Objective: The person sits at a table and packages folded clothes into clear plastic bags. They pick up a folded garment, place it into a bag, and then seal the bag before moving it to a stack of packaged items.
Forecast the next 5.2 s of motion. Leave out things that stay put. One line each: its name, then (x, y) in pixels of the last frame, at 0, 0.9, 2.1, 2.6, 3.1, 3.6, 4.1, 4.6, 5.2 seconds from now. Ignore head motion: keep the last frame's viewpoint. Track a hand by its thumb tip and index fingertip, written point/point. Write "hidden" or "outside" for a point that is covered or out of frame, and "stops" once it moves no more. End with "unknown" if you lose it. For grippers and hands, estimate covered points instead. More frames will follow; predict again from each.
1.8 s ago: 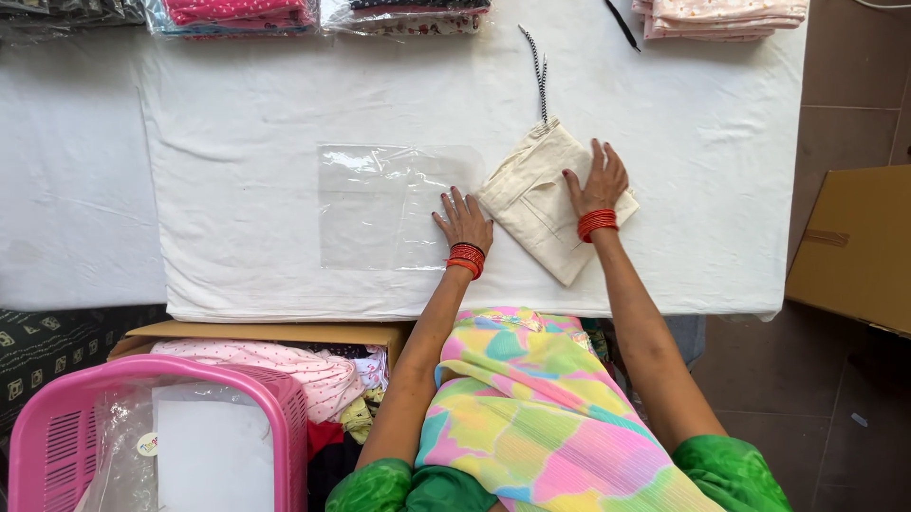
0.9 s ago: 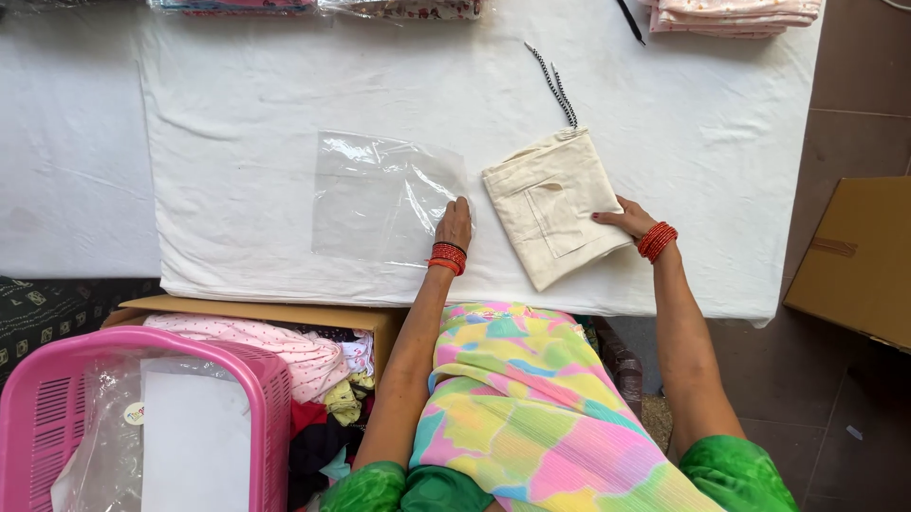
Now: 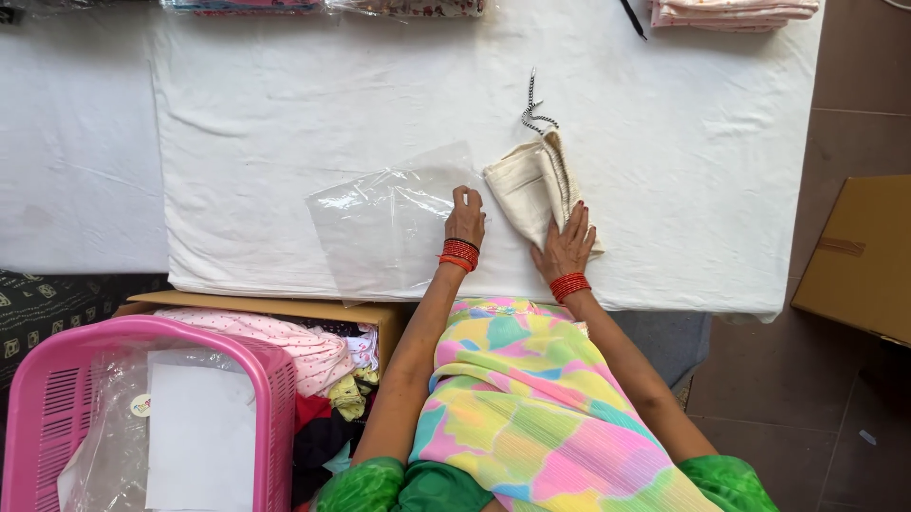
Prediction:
cream drawstring garment: (538, 192) (514, 236) (492, 209) (455, 188) (455, 198) (455, 199) (469, 190) (472, 193) (462, 195)
clear plastic bag: (394, 223) (405, 213) (431, 185) (466, 200) (469, 204) (462, 204) (477, 199) (477, 199) (468, 200)
left hand: (478, 215)/(476, 200) (490, 222)/(493, 197) (531, 259)/(560, 207) (551, 294)/(598, 263) (542, 286)/(558, 251) (539, 307)/(540, 255) (469, 259)/(457, 266) (489, 279)/(472, 273) (470, 284)/(443, 263)
right hand: (529, 250)/(557, 215) (564, 261)/(547, 247) (532, 264)/(527, 244) (504, 236)/(488, 211) (507, 226)/(509, 200) (467, 207)/(465, 172) (553, 271)/(546, 242) (548, 223)/(564, 191) (560, 226)/(559, 215)

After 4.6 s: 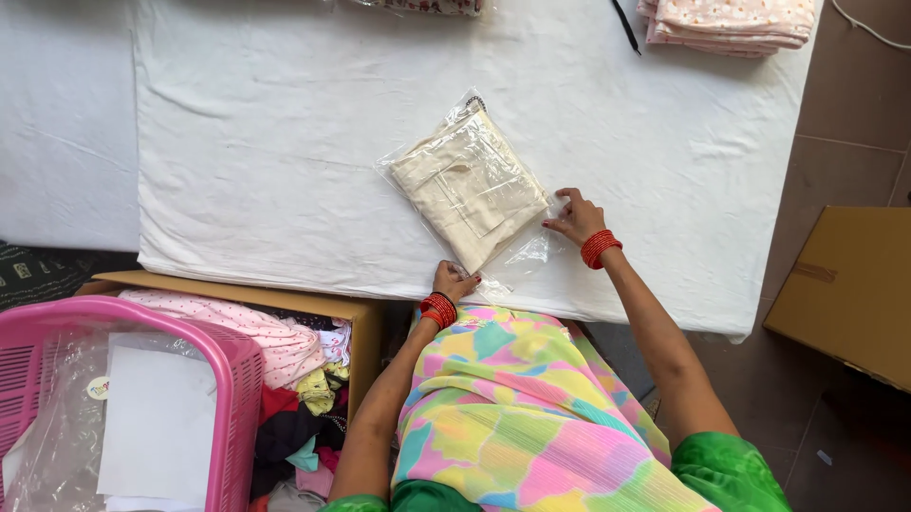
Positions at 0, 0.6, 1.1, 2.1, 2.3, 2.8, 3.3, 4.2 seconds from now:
cream drawstring garment: (468, 188) (459, 190) (454, 182) (474, 184) (467, 178) (523, 81) outside outside
clear plastic bag: (473, 195) (464, 195) (456, 181) (472, 185) (465, 180) (521, 85) outside outside
left hand: (479, 276)/(463, 269) (461, 280)/(435, 257) (445, 274)/(443, 249) (453, 228)/(447, 228) (437, 215)/(429, 227) (494, 57)/(503, 57) outside (541, 1)/outside
right hand: (542, 223)/(561, 192) (555, 227)/(554, 216) (543, 224)/(532, 204) (504, 278)/(507, 269) (514, 219)/(531, 188) (564, 103)/(547, 92) outside (608, 42)/outside

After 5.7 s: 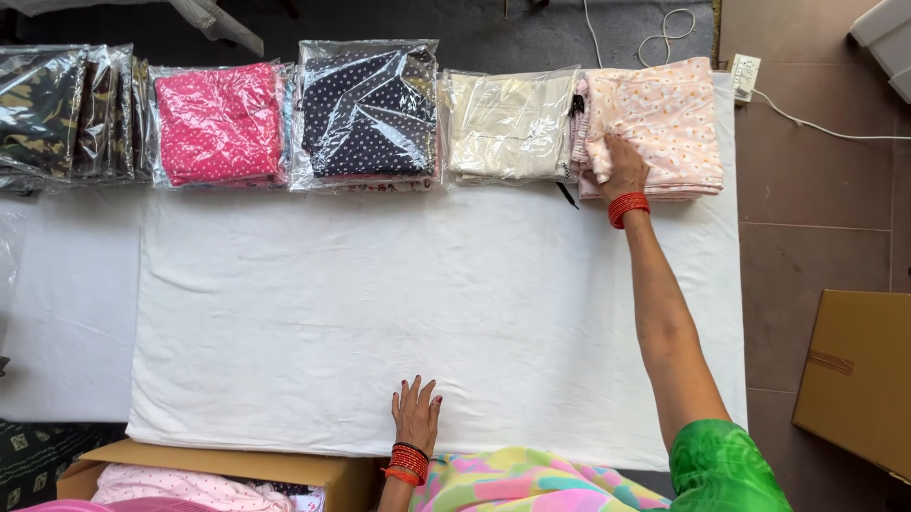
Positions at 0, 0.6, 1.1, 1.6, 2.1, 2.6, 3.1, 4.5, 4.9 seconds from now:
peach floral garment: (653, 125) (683, 123) (667, 220) (472, 338) (463, 348) (463, 348) (463, 348) (463, 348) (457, 359)
clear plastic bag: hidden hidden hidden hidden hidden hidden hidden (188, 394) (323, 304)
left hand: (438, 398)/(431, 382) (434, 396)/(430, 380) (317, 404)/(302, 388) outside outside/(111, 504) (146, 503)/(107, 498) (131, 504)/(107, 503) (295, 381)/(291, 362) (393, 347)/(396, 333)
right hand: (584, 175)/(609, 135) (678, 148)/(689, 129) (719, 229)/(722, 200) (464, 386)/(445, 366) (473, 394)/(443, 371) (472, 399)/(443, 373) (465, 399)/(439, 374) (465, 399)/(436, 369) (477, 422)/(446, 401)

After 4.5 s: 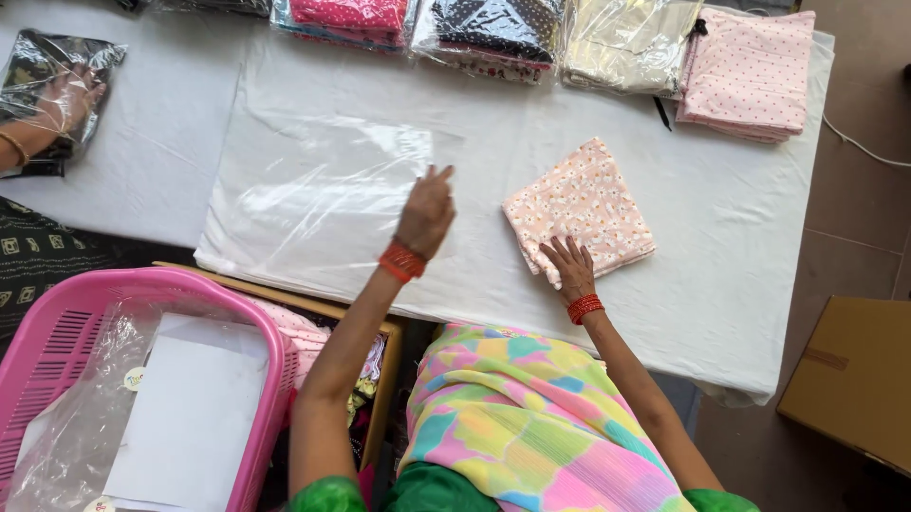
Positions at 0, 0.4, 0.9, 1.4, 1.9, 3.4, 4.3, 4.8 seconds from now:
peach floral garment: (579, 213) (578, 226) (587, 255) (588, 254) (589, 246) (597, 261) (543, 263) (543, 261)
clear plastic bag: (349, 192) (436, 172) (422, 179) (434, 203) (438, 276) (458, 253) (451, 215) (446, 185)
left hand: (446, 202)/(448, 180) (496, 224)/(499, 212) (488, 236)/(480, 209) (495, 238)/(519, 224) (529, 281)/(533, 288) (554, 272)/(560, 271) (510, 239)/(530, 210) (507, 242)/(534, 212)
right hand: (560, 281)/(542, 244) (579, 295)/(556, 268) (621, 293)/(640, 278) (598, 283)/(609, 282) (619, 268)/(610, 265) (585, 281)/(596, 268) (571, 292)/(561, 264) (557, 287)/(557, 259)

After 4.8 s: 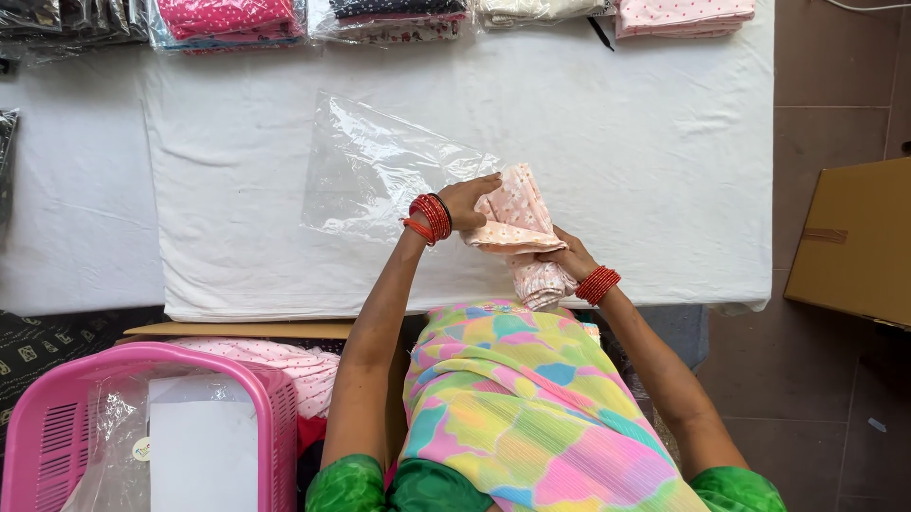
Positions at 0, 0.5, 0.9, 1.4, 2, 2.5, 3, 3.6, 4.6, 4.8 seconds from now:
peach floral garment: (518, 230) (515, 224) (492, 230) (487, 191) (455, 194) (468, 215) (457, 225) (453, 216) (452, 203) (443, 193)
clear plastic bag: (399, 171) (394, 170) (415, 155) (487, 170) (457, 198) (468, 218) (462, 229) (452, 221) (456, 207) (448, 200)
left hand: (476, 219)/(499, 180) (486, 196)/(494, 174) (514, 218)/(538, 176) (563, 290)/(598, 252) (502, 239)/(508, 214) (389, 207)/(375, 210) (376, 203)/(379, 202) (369, 224)/(397, 212) (453, 230)/(422, 198) (434, 235)/(399, 210)
right hand: (538, 254)/(534, 222) (529, 255)/(528, 219) (534, 261)/(522, 230) (520, 241)/(524, 201) (487, 240)/(483, 208) (464, 280)/(448, 254) (425, 266)/(407, 234) (396, 245)/(379, 221) (426, 183)/(428, 149) (437, 180)/(435, 147)

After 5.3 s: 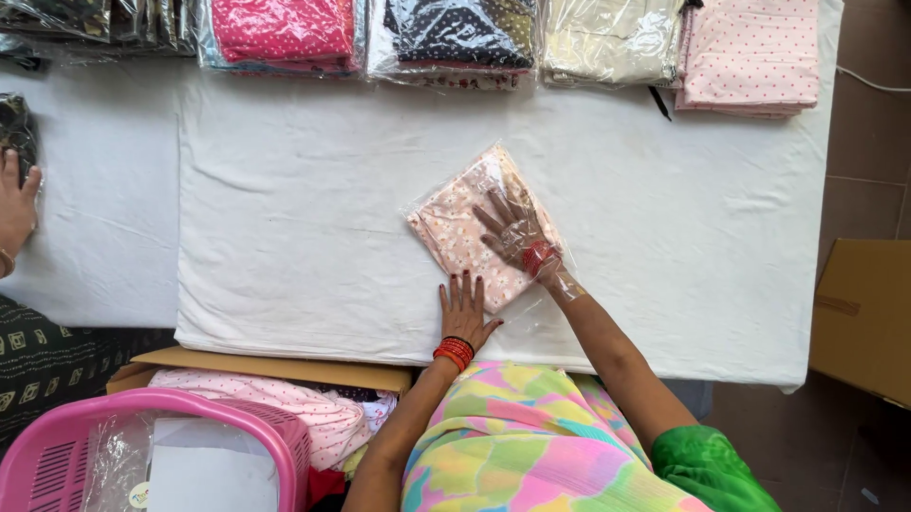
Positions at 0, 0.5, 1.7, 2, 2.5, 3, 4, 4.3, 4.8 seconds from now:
peach floral garment: (481, 229) (491, 231) (514, 233) (512, 235) (508, 231) (498, 243) (574, 212) (642, 46) (605, 71)
clear plastic bag: (487, 238) (498, 243) (521, 245) (519, 245) (509, 233) (499, 245) (575, 213) (645, 46) (607, 67)
left hand: (503, 318)/(480, 274) (471, 240)/(442, 203) (501, 310)/(470, 300) (514, 322)/(470, 287) (485, 310)/(488, 290) (467, 318)/(467, 318) (583, 213)/(583, 183) (593, 29)/(597, 0) (542, 67)/(526, 45)
right hand: (482, 236)/(476, 205) (527, 268)/(529, 233) (592, 267)/(607, 238) (601, 278)/(597, 255) (593, 274)/(589, 266) (570, 297)/(571, 293) (638, 229)/(587, 212) (702, 88)/(723, 57) (679, 80)/(692, 55)

